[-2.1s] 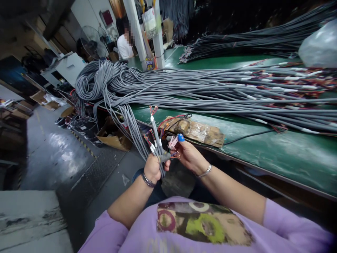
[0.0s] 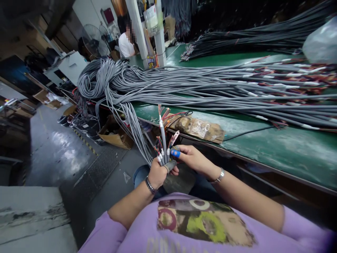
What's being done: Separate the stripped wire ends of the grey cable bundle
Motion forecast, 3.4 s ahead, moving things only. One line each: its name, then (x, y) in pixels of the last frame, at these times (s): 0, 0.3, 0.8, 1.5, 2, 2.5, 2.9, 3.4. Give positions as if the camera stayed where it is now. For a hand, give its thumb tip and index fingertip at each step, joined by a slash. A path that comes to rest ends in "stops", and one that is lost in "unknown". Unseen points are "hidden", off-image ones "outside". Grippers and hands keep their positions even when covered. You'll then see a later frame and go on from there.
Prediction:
grey cable bundle with stripped ends: (163, 155) (160, 154) (161, 155) (159, 154) (155, 147) (158, 145) (158, 145) (155, 148)
left hand: (178, 160)/(177, 167) (174, 157)/(174, 163) (175, 158)/(174, 164) (172, 157)/(171, 163) (169, 151)/(167, 154) (172, 150)/(169, 152) (172, 150)/(170, 152) (170, 150)/(167, 154)
right hand: (173, 152)/(173, 156) (176, 154)/(177, 156) (174, 158)/(176, 159) (172, 151)/(177, 156) (177, 132)/(173, 141) (179, 132)/(173, 139) (181, 130)/(173, 138) (179, 133)/(174, 139)

